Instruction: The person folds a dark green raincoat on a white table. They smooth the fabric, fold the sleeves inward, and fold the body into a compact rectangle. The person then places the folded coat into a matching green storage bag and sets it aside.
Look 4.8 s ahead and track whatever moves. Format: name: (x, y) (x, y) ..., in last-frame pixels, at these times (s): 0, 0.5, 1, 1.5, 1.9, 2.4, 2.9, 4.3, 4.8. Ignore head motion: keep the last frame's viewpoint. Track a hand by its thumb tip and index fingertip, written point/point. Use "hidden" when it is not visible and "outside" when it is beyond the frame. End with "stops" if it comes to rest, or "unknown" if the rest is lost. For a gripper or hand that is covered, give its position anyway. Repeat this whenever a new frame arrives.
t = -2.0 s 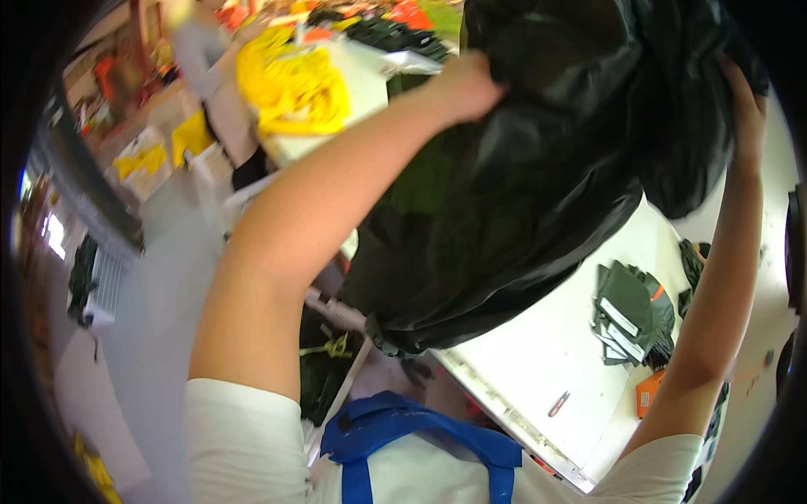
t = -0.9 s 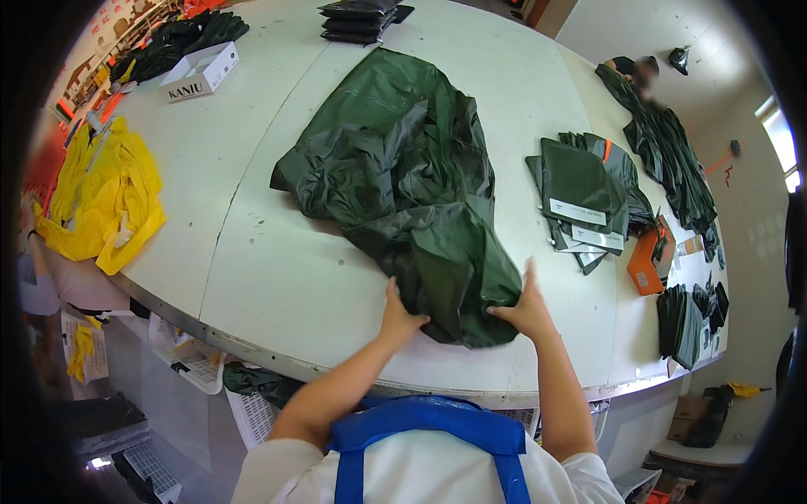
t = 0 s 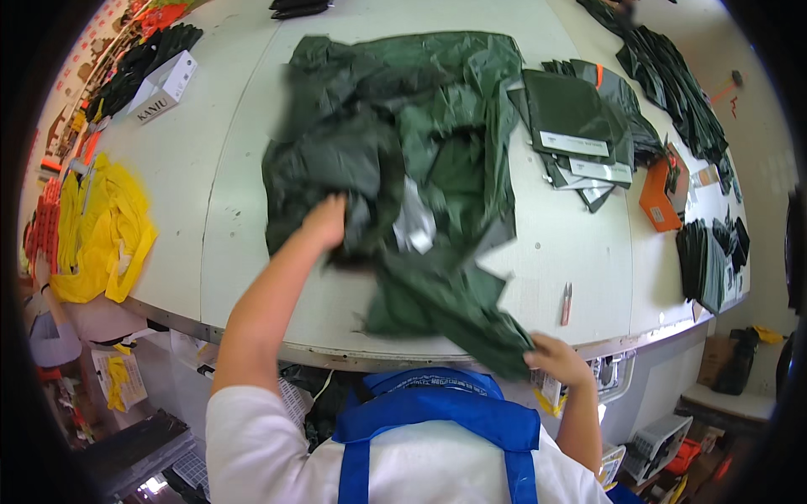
dark green raincoat: (403, 176) (413, 137) (405, 157) (394, 159) (404, 163) (415, 184) (418, 190) (417, 185) (418, 183)
left hand: (340, 216)/(342, 196) (424, 312)/(433, 307) (435, 280)/(418, 238) (402, 271)/(402, 237) (397, 335)/(386, 321) (373, 323)/(370, 311) (336, 309)/(334, 306) (459, 301)/(460, 275) (442, 283)/(439, 244)
right hand: (526, 356)/(520, 346) (483, 267)/(468, 269) (462, 283)/(460, 254) (479, 286)/(506, 238) (528, 258)/(522, 245) (534, 264)/(537, 261) (468, 344)/(456, 335) (507, 213)/(526, 195) (442, 315)/(433, 282)

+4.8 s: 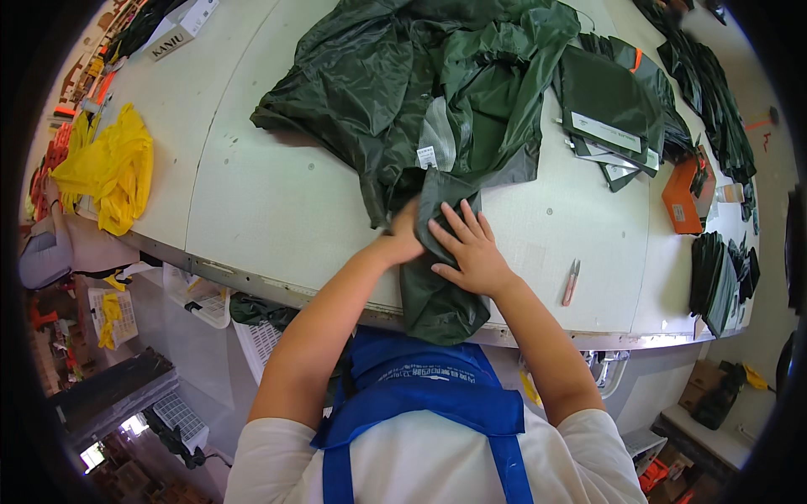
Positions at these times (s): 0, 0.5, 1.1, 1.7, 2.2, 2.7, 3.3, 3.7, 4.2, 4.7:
dark green raincoat: (429, 120) (419, 129) (425, 114) (411, 79) (417, 74) (422, 70) (420, 67) (418, 68) (401, 120) (403, 120)
left hand: (440, 232)/(443, 190) (427, 247)/(429, 214) (401, 231)/(396, 210) (418, 238)/(414, 235) (426, 224)/(421, 220) (420, 239)/(423, 224) (398, 221)/(397, 211) (399, 216)/(393, 204) (383, 243)/(382, 238) (447, 243)/(456, 234)
right hand: (436, 267)/(431, 228) (469, 265)/(448, 243) (450, 228)/(467, 220) (445, 263)/(439, 242) (446, 221)/(449, 205) (450, 231)/(454, 216) (446, 208)/(453, 199) (465, 213)/(450, 194) (442, 232)/(450, 228) (491, 243)/(485, 224)

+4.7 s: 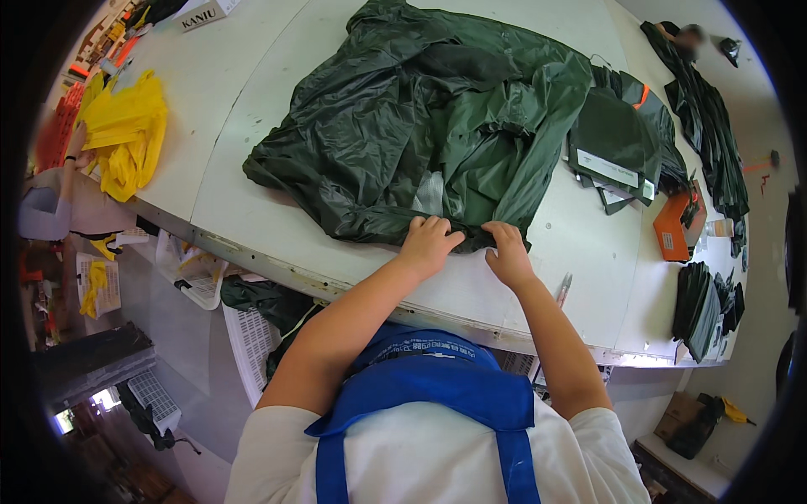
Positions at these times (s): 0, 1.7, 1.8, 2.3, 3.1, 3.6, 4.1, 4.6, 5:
dark green raincoat: (422, 126) (437, 135) (436, 140) (468, 155) (448, 166) (390, 166) (368, 186) (364, 168) (367, 168)
left hand: (450, 245)/(459, 238) (389, 249)/(382, 250) (419, 276)/(412, 276) (412, 135)/(385, 110) (371, 224)/(358, 184) (300, 257)/(306, 230) (292, 270)/(279, 234) (271, 227)/(258, 209) (268, 224)/(274, 214)
right hand: (490, 250)/(486, 231) (498, 237)/(501, 217) (486, 230)/(489, 201) (453, 210)/(443, 199) (380, 318)/(351, 298) (510, 314)/(472, 302) (383, 283)/(374, 234) (314, 255)/(309, 228) (309, 263)/(317, 222)

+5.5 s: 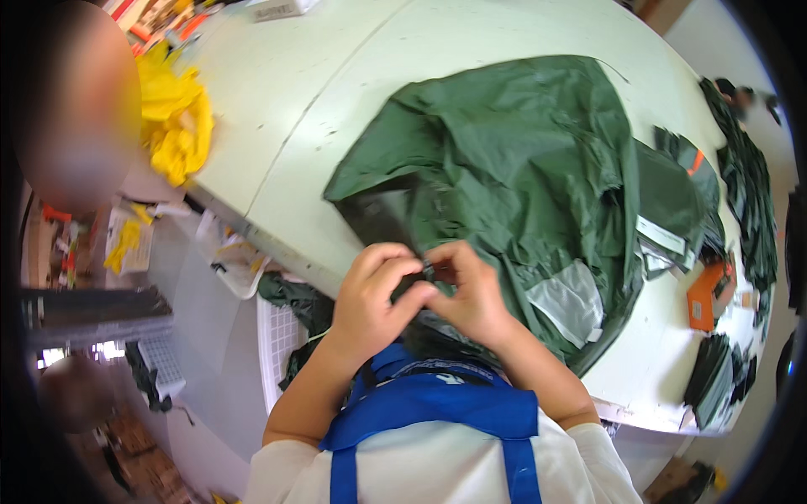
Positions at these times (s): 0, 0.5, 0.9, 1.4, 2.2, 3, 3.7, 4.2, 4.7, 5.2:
dark green raincoat: (504, 202) (505, 188) (509, 187) (524, 186) (505, 200) (446, 229) (431, 232) (394, 230) (381, 253) (370, 247)
left hand: (425, 287)/(414, 270) (442, 263)/(425, 221) (444, 260)/(461, 239) (458, 256)/(463, 241) (347, 254)/(345, 248) (361, 323)/(354, 321) (368, 319)/(362, 316) (360, 327)/(355, 323) (349, 314)/(343, 313) (362, 303)/(353, 301)
right hand: (419, 286)/(432, 256) (457, 274)/(445, 239) (452, 276)/(460, 232) (453, 272)/(474, 225) (646, 184)/(646, 179) (489, 321)/(491, 307) (440, 300)/(446, 282) (323, 250)/(281, 226) (322, 259)/(319, 251) (389, 300)/(378, 270)

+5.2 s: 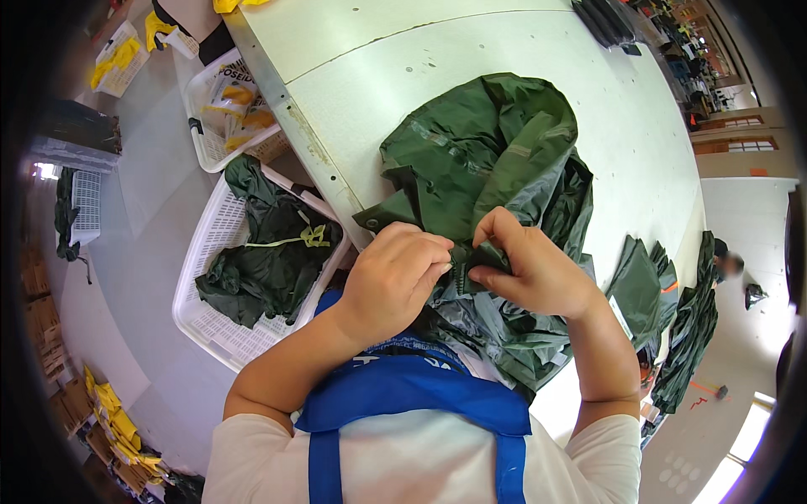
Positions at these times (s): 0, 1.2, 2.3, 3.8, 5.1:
dark green raincoat: (492, 214) (499, 210) (528, 235) (543, 226) (499, 205)
small thread snips: hidden hidden hidden (494, 202) (600, 153)
left hand: (442, 264)/(442, 259) (457, 324)/(456, 316) (462, 144)/(471, 128) (477, 234)/(487, 229) (359, 245)/(373, 197)
right hand: (477, 276)/(483, 240) (479, 306)/(501, 294) (530, 386)/(535, 386) (488, 214)/(501, 195) (588, 148)/(576, 151)

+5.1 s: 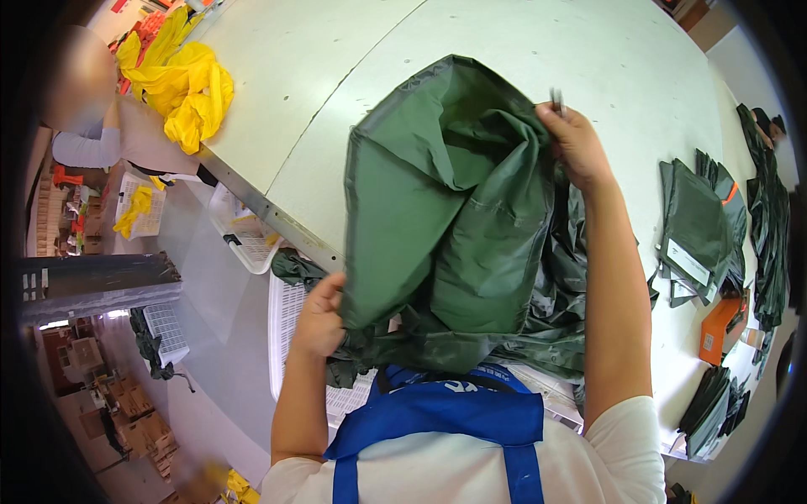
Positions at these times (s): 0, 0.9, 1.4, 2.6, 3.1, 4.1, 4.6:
dark green raincoat: (467, 227) (496, 246) (476, 252) (513, 265) (621, 348) (511, 255) (555, 289)
small thread snips: (557, 105) (605, 149) (490, 334) (709, 304) (656, 402) (627, 389) (636, 400)
left hand: (359, 314)/(355, 269) (407, 365)/(406, 337) (352, 313)/(358, 287) (317, 182)/(332, 142) (543, 244)/(475, 201) (322, 155)/(308, 138) (523, 318)/(537, 299)
right hand: (539, 109)/(532, 118) (611, 106)/(598, 105) (473, 330)/(462, 331) (697, 315)/(693, 300) (550, 287)/(536, 309) (621, 380)/(616, 383) (594, 374)/(600, 369)

